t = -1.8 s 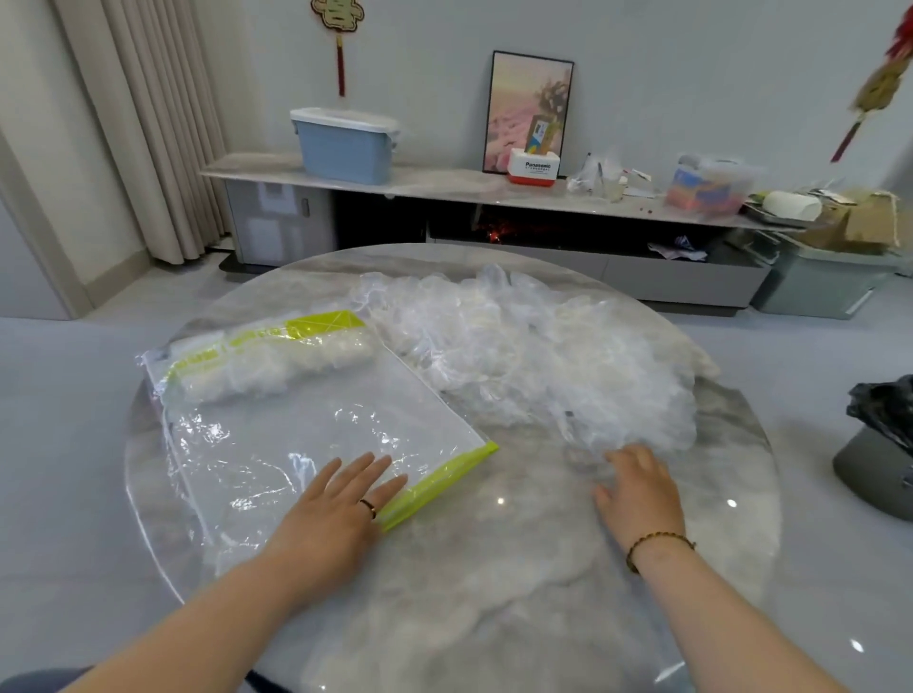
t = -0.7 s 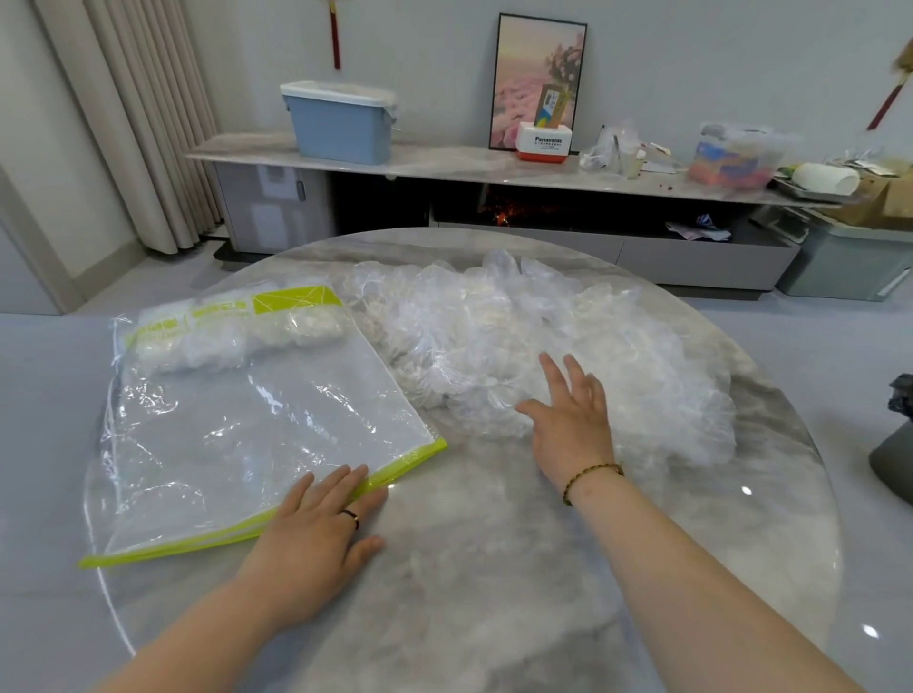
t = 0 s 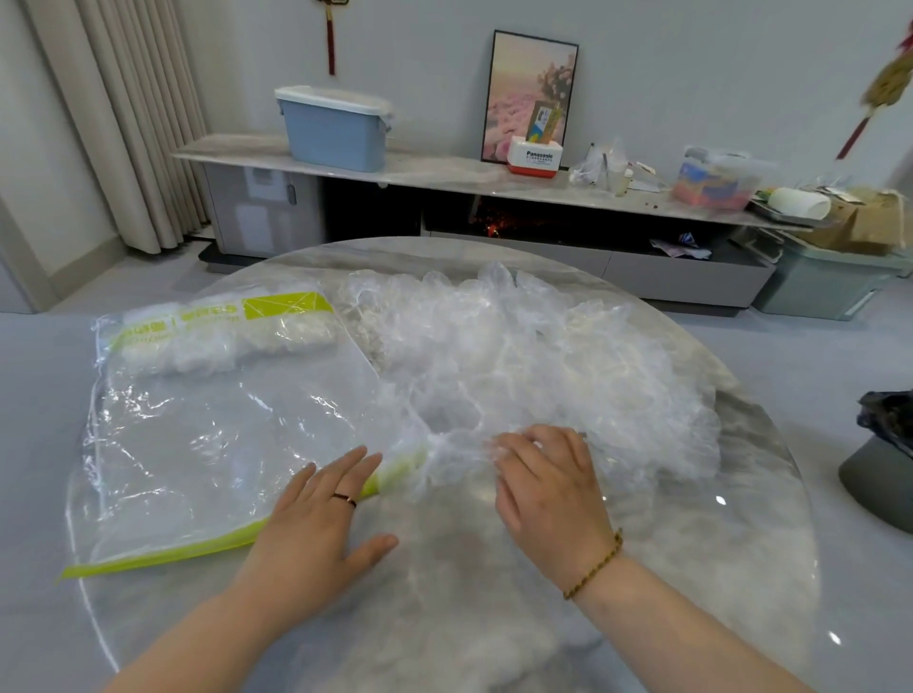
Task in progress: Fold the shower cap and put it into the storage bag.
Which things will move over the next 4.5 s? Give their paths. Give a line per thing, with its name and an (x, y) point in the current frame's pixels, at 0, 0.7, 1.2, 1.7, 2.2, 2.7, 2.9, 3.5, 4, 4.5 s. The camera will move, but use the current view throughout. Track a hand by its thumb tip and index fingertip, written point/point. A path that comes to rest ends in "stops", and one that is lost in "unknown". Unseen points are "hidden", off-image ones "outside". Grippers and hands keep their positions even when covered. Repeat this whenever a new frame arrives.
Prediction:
clear plastic shower cap: (454, 450) (451, 566) (461, 606) (453, 579) (483, 602) (461, 587) (448, 609) (436, 593) (442, 573) (442, 561)
left hand: (399, 502)/(372, 481) outside/(367, 692) outside/(434, 632) (383, 548)/(384, 569) (466, 587)/(438, 602) (446, 615)/(464, 514) (438, 547)/(430, 547) (416, 569)/(409, 583) (442, 665)/(443, 674) (421, 566)/(427, 566)
right hand: (504, 464)/(492, 453) outside/(488, 567) outside/(509, 666) (521, 567)/(546, 610) (525, 565)/(525, 510) (485, 604)/(465, 522) (511, 604)/(489, 613) outside (455, 688)/(447, 575) (473, 557)/(480, 593)

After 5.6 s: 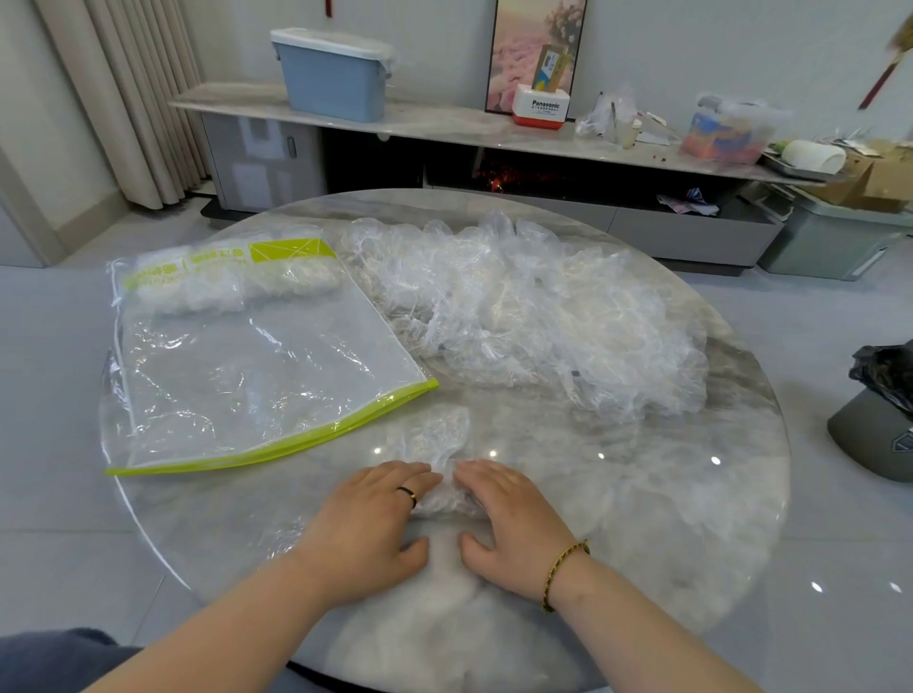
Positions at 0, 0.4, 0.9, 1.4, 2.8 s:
clear plastic shower cap: (439, 472) (440, 473) (436, 495) (436, 489) (420, 472)
left hand: (427, 546)/(439, 519) (415, 453)/(428, 432) (415, 484)/(428, 475) (437, 473)/(414, 426) (266, 431)/(267, 403)
right hand: (454, 535)/(448, 488) (466, 475)/(453, 469) (445, 453)/(444, 449) (466, 444)/(475, 423) (422, 434)/(433, 456)

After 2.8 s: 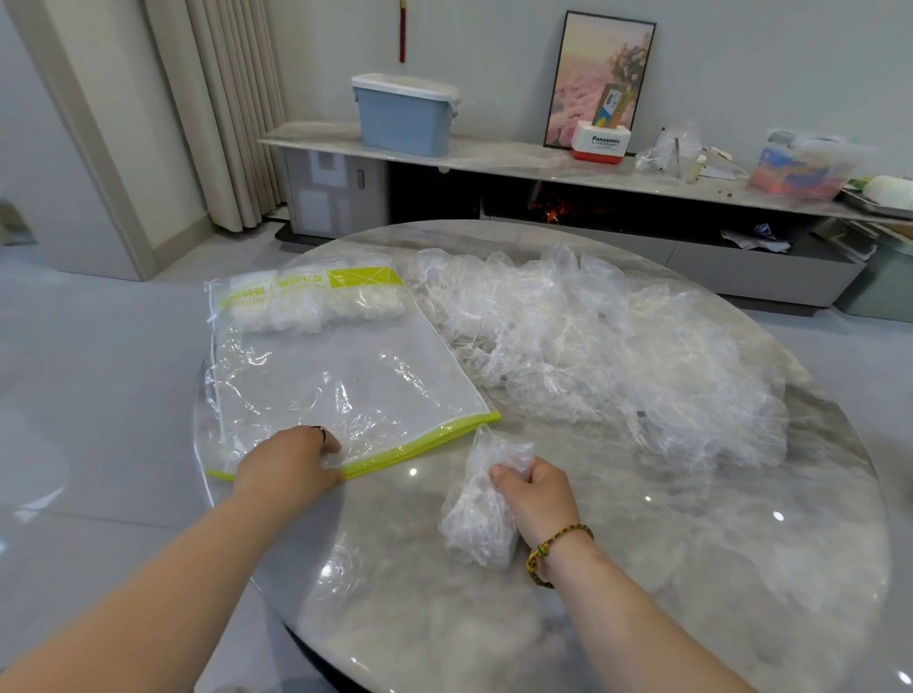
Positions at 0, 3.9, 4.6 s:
clear storage bag with green zipper: (335, 372) (398, 418) (390, 405)
left hand: (339, 449)/(340, 422) (375, 315)/(360, 281) (428, 539)/(417, 509)
right hand: (486, 465)/(495, 488) (474, 402)/(459, 371) (664, 464)/(675, 430)

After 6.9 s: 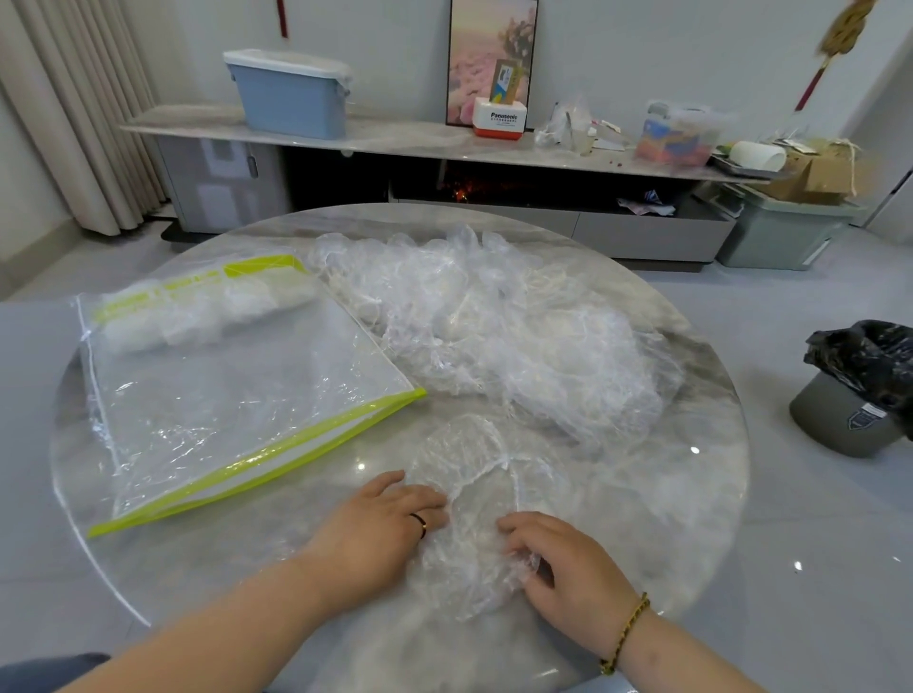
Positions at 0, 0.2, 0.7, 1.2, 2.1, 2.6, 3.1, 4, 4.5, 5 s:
clear plastic shower cap: (478, 512) (469, 492) (460, 508) (472, 527) (461, 531) (468, 525) (471, 498) (462, 493) (458, 525) (463, 499)
left hand: (395, 588)/(434, 560) (388, 495)/(394, 522) (401, 439)/(383, 434) (482, 539)/(444, 554) (413, 504)/(405, 518) (437, 553)/(450, 564) (464, 520)/(440, 535) (445, 544)/(452, 503) (442, 521)/(432, 543) (439, 463)/(449, 430)
right hand: (513, 566)/(492, 540) (527, 515)/(552, 550) (527, 469)/(528, 476) (487, 532)/(473, 533) (521, 503)/(500, 475) (472, 648)/(455, 602) (489, 504)/(492, 524) (468, 537)/(468, 486) (470, 542)/(465, 541) (491, 484)/(486, 460)

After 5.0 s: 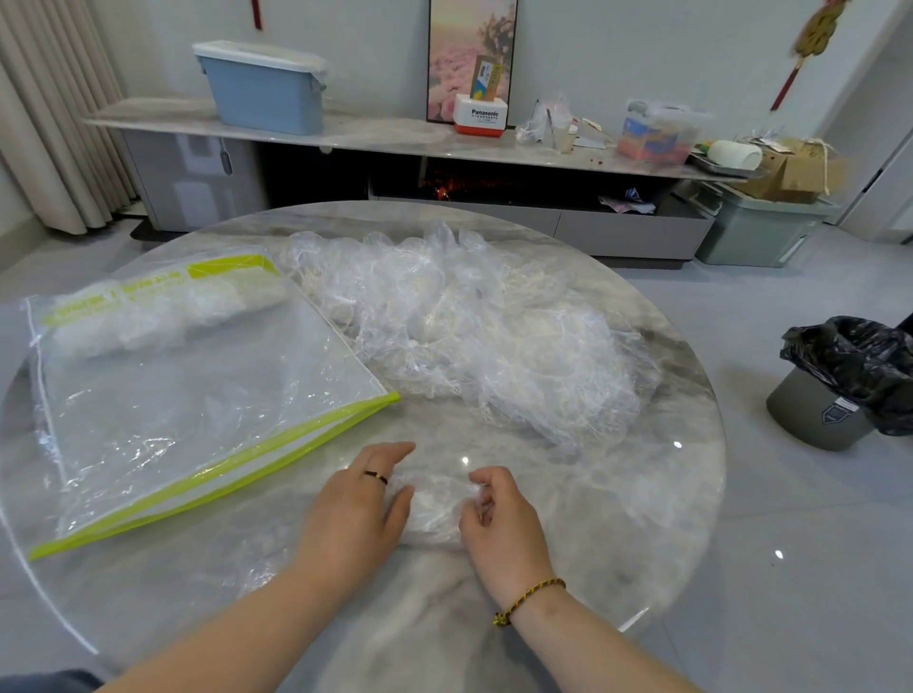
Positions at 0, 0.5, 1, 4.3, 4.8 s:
clear storage bag with green zipper: (197, 390) (197, 390) (197, 390) (313, 400) (310, 400)
left hand: (410, 471)/(421, 436) (445, 520)/(413, 546) (424, 493)/(421, 477) (176, 319)/(192, 310) (164, 302)/(178, 295)
right hand: (465, 490)/(460, 465) (451, 496)/(439, 533) (471, 484)/(490, 468) unknown

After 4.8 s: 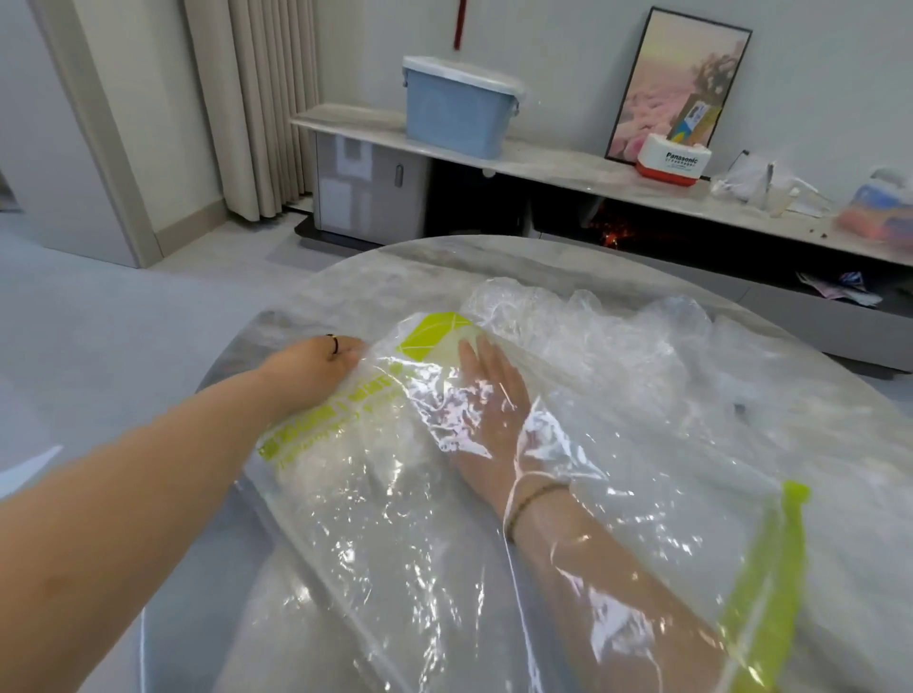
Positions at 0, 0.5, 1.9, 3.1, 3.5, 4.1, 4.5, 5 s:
clear storage bag with green zipper: (499, 514) (527, 564) (448, 510) stops
left hand: (358, 347)/(368, 335) (641, 598)/(574, 429) outside outside outside outside outside outside

